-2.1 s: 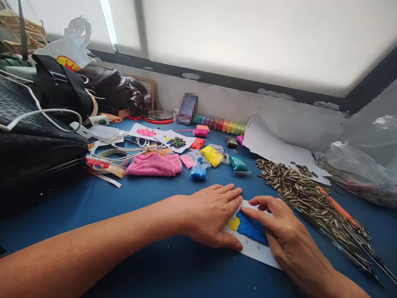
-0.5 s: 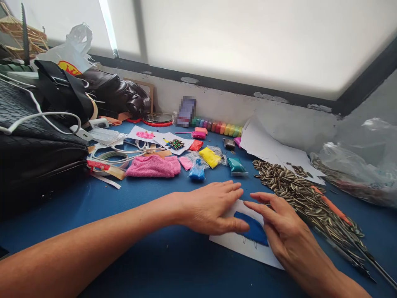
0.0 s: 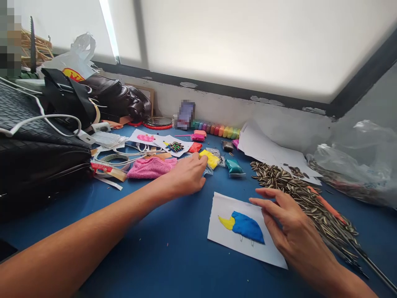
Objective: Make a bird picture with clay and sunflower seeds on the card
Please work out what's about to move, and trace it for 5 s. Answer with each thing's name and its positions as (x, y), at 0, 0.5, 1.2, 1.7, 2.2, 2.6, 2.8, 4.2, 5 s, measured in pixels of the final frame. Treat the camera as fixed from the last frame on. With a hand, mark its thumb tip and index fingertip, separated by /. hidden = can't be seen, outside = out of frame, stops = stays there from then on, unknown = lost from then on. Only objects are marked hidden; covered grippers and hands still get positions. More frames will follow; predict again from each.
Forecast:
small plastic bag of blue clay: (205, 171) (238, 193) (240, 200) (245, 204) (245, 200) (246, 201) (246, 202) (246, 210) (242, 216)
left hand: (203, 176)/(202, 169) (231, 202)/(247, 190) (247, 212)/(255, 204) (249, 208)/(242, 217) (243, 203)/(243, 214) (250, 204)/(243, 213) (246, 204)/(243, 214) (252, 209)/(244, 216) (254, 211)/(247, 222)
right hand: (265, 209)/(249, 201) (260, 201)/(252, 198) (255, 211)/(248, 205) (252, 213)/(245, 211) (252, 214)/(245, 215) (253, 212)/(247, 221) (249, 215)/(244, 218) (250, 217)/(247, 223) (251, 218)/(253, 227)

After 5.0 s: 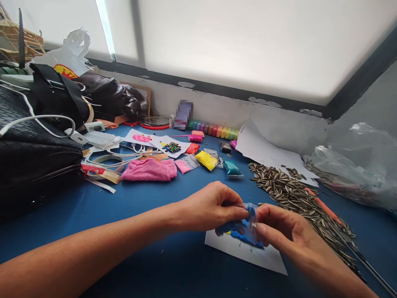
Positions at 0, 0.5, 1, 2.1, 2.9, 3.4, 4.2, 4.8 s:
small plastic bag of blue clay: (242, 223) (243, 228) (239, 233) (238, 228) (237, 230) (237, 232) (220, 199) (209, 191)
small pinch of blue clay: hidden hidden hidden hidden hidden hidden (268, 216) (252, 212)
left hand: (253, 215)/(246, 227) (256, 218)/(248, 232) (253, 222)/(251, 242) (262, 217)/(257, 227) (272, 219)/(257, 230) (268, 225)/(258, 234) (233, 192)/(239, 185) (234, 188)/(239, 193)
right hand: (250, 222)/(252, 232) (247, 224)/(252, 234) (254, 222)/(252, 216) (253, 219)/(262, 217) (257, 224)/(255, 214) (257, 223)/(258, 228) (270, 217)/(270, 222) (255, 214)/(250, 215)

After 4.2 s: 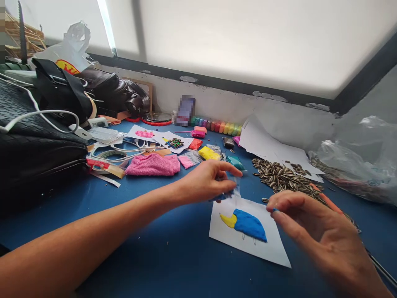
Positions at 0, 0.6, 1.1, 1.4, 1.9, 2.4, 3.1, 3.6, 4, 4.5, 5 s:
small plastic bag of blue clay: (225, 193) (211, 182) (202, 175) stops
small pinch of blue clay: (273, 210) (257, 207) (262, 210) (265, 213) (258, 213) (260, 214) (259, 214) (254, 211) (242, 208) (237, 210) (236, 209)
left hand: (237, 187)/(243, 180) (238, 183)/(243, 188) (254, 205)/(250, 215) (260, 208)/(240, 209) (264, 208)/(254, 219) (266, 212)/(260, 233) (268, 212)/(262, 228) (258, 210)/(250, 228) (223, 228)/(235, 200) (223, 227)/(234, 202) (223, 226)/(233, 205)
right hand: (276, 210)/(275, 216) (260, 208)/(254, 209) (256, 216)/(248, 209) (265, 207)/(269, 225) (259, 215)/(261, 221) (259, 216)/(260, 220) (260, 220)/(256, 211) (259, 216)/(255, 214) (243, 206)/(242, 213) (240, 207)/(237, 213) (246, 211)/(235, 208)

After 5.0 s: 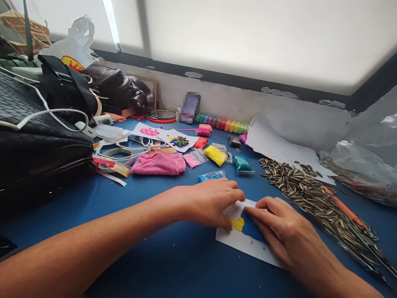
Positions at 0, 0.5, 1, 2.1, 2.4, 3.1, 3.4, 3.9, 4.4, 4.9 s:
left hand: (230, 230)/(241, 208) (230, 231)/(240, 209) (229, 231)/(238, 210) (229, 230)/(230, 219) (229, 230)/(233, 219) stops
right hand: (256, 216)/(243, 211) (270, 220)/(247, 214) (271, 221)/(247, 215) (271, 222)/(246, 216) (269, 221)/(242, 213) (273, 226)/(245, 215) (274, 227)/(244, 215) (279, 224)/(246, 212) (276, 224)/(251, 215) (291, 202)/(287, 208)

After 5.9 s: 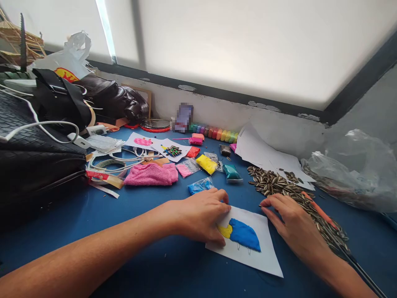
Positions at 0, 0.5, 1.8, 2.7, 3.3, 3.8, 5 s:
striped sunflower seed: (262, 206) (237, 214) (232, 217) (236, 219) stops
left hand: (224, 248)/(229, 220) (224, 247)/(228, 220) (220, 243)/(229, 227) (220, 244)/(229, 228) (220, 253)/(227, 221) (221, 252)/(226, 220) (215, 247)/(225, 223)
right hand: (263, 204)/(261, 209) (241, 214)/(235, 218) (240, 216)/(232, 221) (246, 217)/(235, 216) (273, 197)/(271, 200) (269, 198)/(271, 204) (244, 223)/(236, 223)

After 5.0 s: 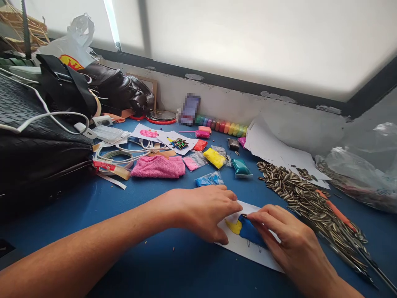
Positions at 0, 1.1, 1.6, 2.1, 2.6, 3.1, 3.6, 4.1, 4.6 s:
left hand: (225, 243)/(235, 220) (223, 242)/(242, 220) (223, 241)/(235, 221) (226, 243)/(245, 221) (225, 244)/(247, 218) (229, 252)/(243, 219) (228, 253)/(242, 221) (227, 252)/(243, 220) (228, 246)/(235, 217)
right hand: (257, 221)/(248, 220) (254, 220)/(248, 226) (260, 219)/(259, 221) (254, 218)/(258, 227) (253, 218)/(252, 219) (251, 217)/(257, 230) (249, 216)/(257, 229) (249, 213)/(257, 229) (280, 198)/(281, 204)

